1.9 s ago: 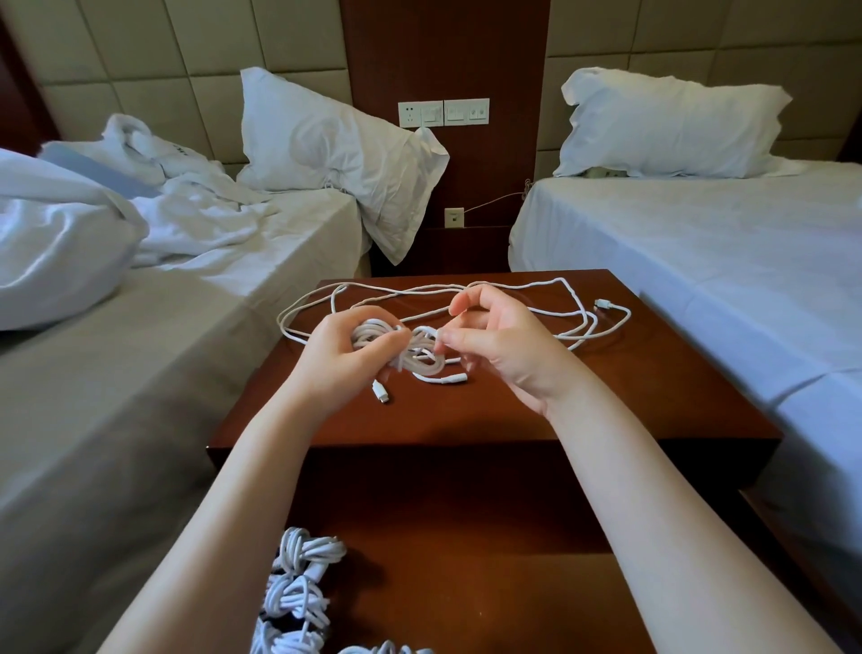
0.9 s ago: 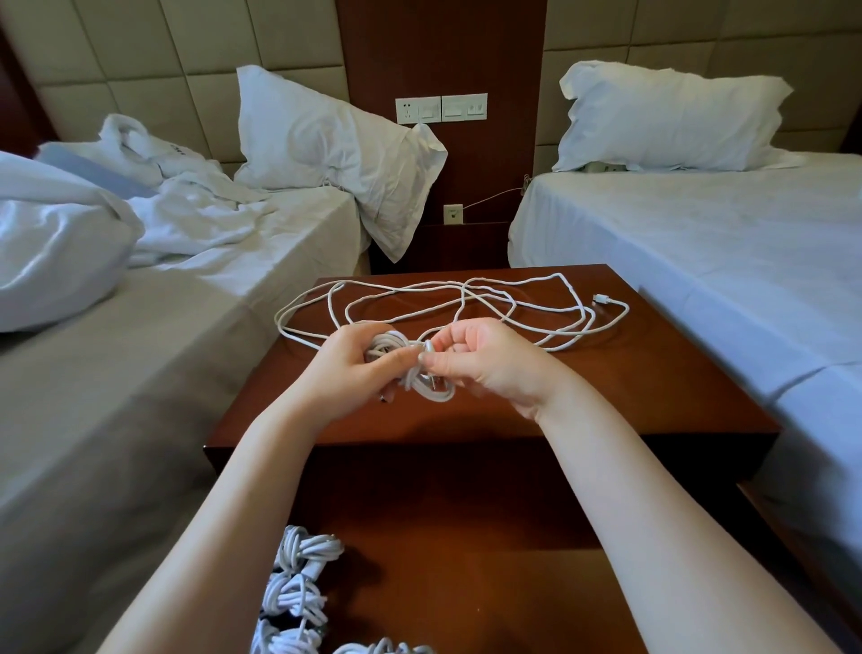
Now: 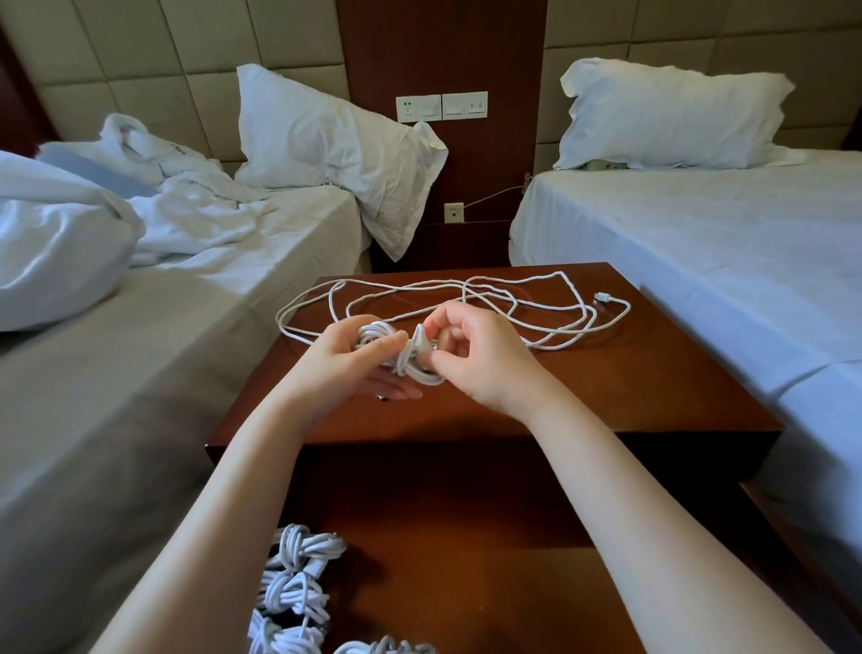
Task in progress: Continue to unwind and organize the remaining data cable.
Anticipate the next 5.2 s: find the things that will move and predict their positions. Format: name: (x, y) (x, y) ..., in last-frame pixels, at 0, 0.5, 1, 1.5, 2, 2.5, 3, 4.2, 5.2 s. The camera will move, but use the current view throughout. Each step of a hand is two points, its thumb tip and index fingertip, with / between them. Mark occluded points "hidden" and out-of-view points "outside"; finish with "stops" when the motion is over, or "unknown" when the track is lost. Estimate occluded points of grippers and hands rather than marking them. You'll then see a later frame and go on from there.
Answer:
bundled white data cable: (403, 351) (403, 342) (397, 346) (385, 329) (390, 334) (390, 339) (389, 339) (383, 358) (388, 354)
left hand: (406, 334)/(409, 348) (404, 319)/(400, 332) (397, 319)/(393, 336) (373, 304)/(382, 324) (377, 309)/(381, 325) (379, 314)/(393, 336) (380, 318)/(386, 333) (383, 336)/(378, 348) (375, 302)/(382, 341)
right hand: (424, 350)/(421, 340) (427, 346)/(425, 323) (432, 349)/(408, 331) (408, 358)/(419, 321) (416, 357)/(418, 333) (425, 358)/(413, 347) (421, 364)/(412, 341) (409, 372)/(401, 360) (428, 371)/(407, 343)

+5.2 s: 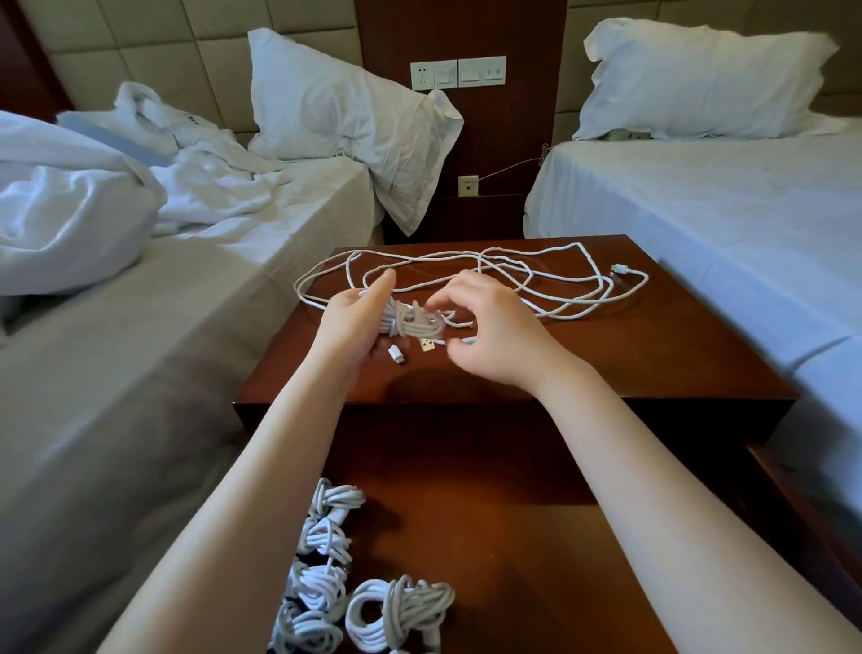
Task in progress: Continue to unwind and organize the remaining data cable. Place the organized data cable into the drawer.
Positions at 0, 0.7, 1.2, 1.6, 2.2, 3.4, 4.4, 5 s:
bundled white data cable: (405, 320) (395, 441) (391, 547) (385, 547) (399, 546) stops
long white data cable: (505, 271) (505, 271) (505, 271) (505, 271) (505, 271) (467, 269) (428, 272) (484, 261)
left hand: (393, 268)/(400, 307) (364, 359)/(360, 421) (380, 443)/(368, 460) (381, 441)/(368, 465) (400, 325)/(405, 335) (408, 326)/(409, 317) (374, 340)/(369, 338) (434, 307)/(432, 311)
right hand: (445, 336)/(425, 309) (400, 452)/(409, 417) (406, 553)/(406, 520) (396, 531)/(398, 485) (466, 338)/(456, 327) (461, 314)/(465, 316) (419, 326)/(423, 329) (486, 295)/(492, 300)

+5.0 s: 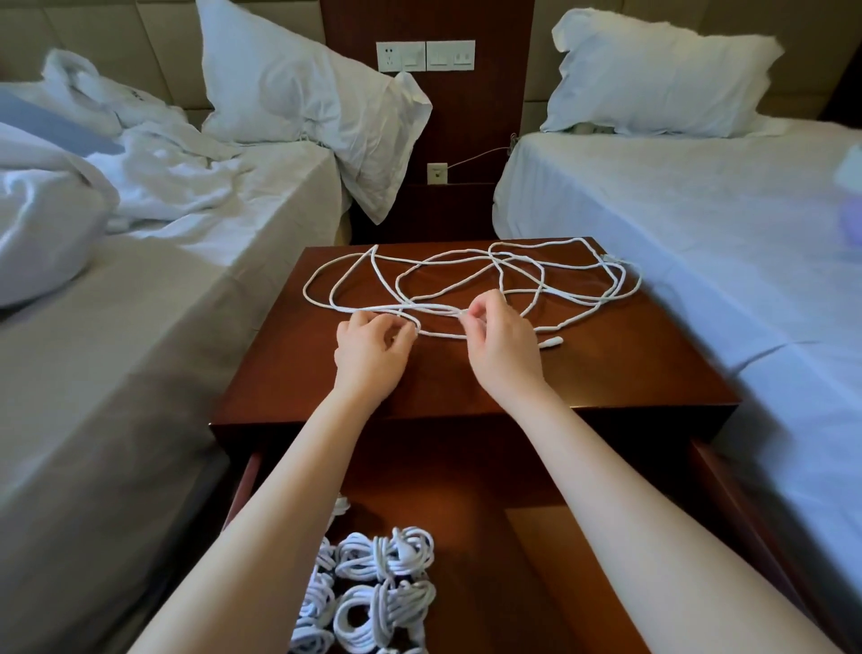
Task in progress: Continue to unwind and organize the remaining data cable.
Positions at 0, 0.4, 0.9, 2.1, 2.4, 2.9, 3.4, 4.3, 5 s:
long white data cable: (465, 283) (442, 291) (467, 286) (431, 303) (454, 306) (428, 333) (378, 326) (458, 295) (360, 302)
left hand: (412, 320)/(410, 321) (328, 305)/(346, 325) (376, 299)/(370, 336) (344, 275)/(357, 300) (431, 296)/(433, 344) (444, 294)/(464, 323) (321, 251)/(348, 255) (470, 309)/(457, 357) (330, 244)/(340, 250)
right hand: (464, 308)/(469, 312) (390, 338)/(388, 349) (370, 278)/(355, 280) (401, 313)/(419, 317) (448, 297)/(453, 292) (414, 316)/(411, 350) (388, 347)/(403, 365) (463, 274)/(458, 262) (367, 350)/(366, 354)

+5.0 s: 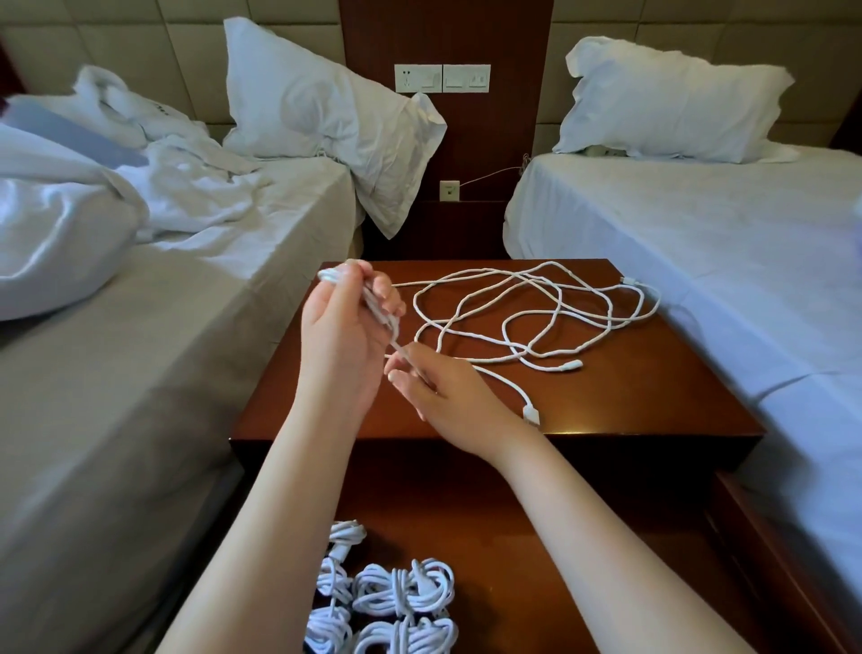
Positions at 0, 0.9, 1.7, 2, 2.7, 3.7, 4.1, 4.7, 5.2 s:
long white data cable: (384, 321) (450, 330) (465, 349) (458, 349) (333, 291) (459, 331) (434, 356) (369, 298) (326, 289)
left hand: (361, 265)/(372, 271) (423, 316)/(423, 350) (481, 353)/(473, 388) (479, 348)/(486, 375) (356, 279)/(384, 284) (458, 330)/(445, 382) (460, 348)/(454, 385) (357, 261)/(368, 261) (358, 280)/(377, 307)
right hand: (391, 369)/(389, 373) (487, 297)/(483, 288) (480, 304)/(462, 306) (433, 353)/(421, 332) (431, 360)/(431, 380) (473, 312)/(466, 314) (472, 312)/(463, 322) (399, 373)/(395, 371) (435, 351)/(441, 359)

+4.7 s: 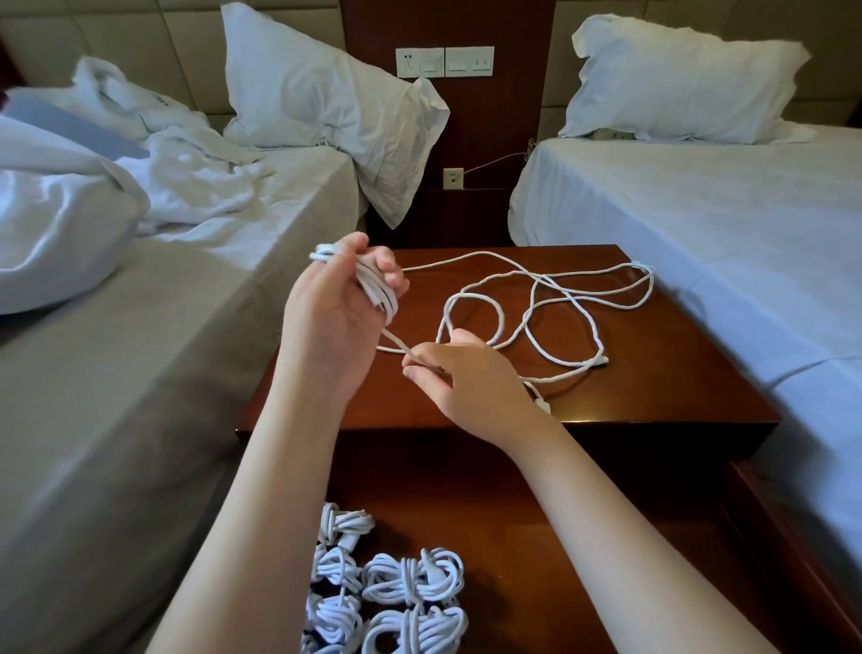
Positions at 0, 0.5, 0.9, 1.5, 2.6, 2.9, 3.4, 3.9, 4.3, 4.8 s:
long white data cable: (373, 286) (329, 278) (364, 306) (406, 325) (371, 314) (380, 311) (396, 304) (389, 295) (376, 290) (410, 313)
left hand: (360, 247)/(371, 247) (361, 268)/(382, 295) (393, 307)/(390, 337) (428, 342)/(416, 353) (395, 316)/(383, 346) (406, 318)/(395, 347) (423, 313)/(413, 339) (420, 307)/(417, 326) (404, 303)/(405, 309) (433, 314)/(428, 339)
right hand: (404, 362)/(401, 360) (441, 340)/(448, 347) (472, 315)/(471, 310) (465, 322)/(479, 315) (510, 356)/(519, 350) (490, 351)/(511, 344) (481, 289)/(484, 286) (465, 341)/(442, 326) (479, 310)/(464, 299) (497, 281)/(490, 285)

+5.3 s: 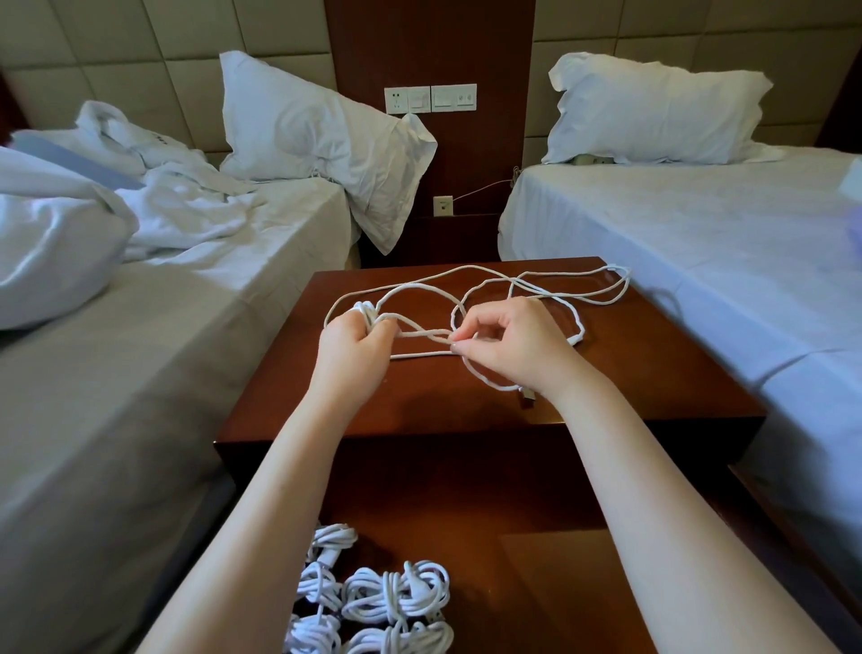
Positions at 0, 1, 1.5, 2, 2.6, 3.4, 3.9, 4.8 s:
long white data cable: (368, 314) (362, 301) (345, 303) (290, 289) (336, 296) (395, 294) (324, 288) (371, 315)
left hand: (388, 317)/(381, 346) (379, 296)/(363, 335) (361, 302)/(347, 334) (315, 290)/(305, 323) (352, 299)/(337, 326) (376, 247)/(399, 268) (328, 265)/(349, 278) (435, 370)/(403, 355)
right hand: (451, 338)/(449, 340) (472, 280)/(458, 304) (435, 304)/(457, 301) (469, 337)/(476, 343) (440, 316)/(429, 334) (410, 363)/(408, 366) (444, 335)/(441, 354) (455, 322)/(476, 316)

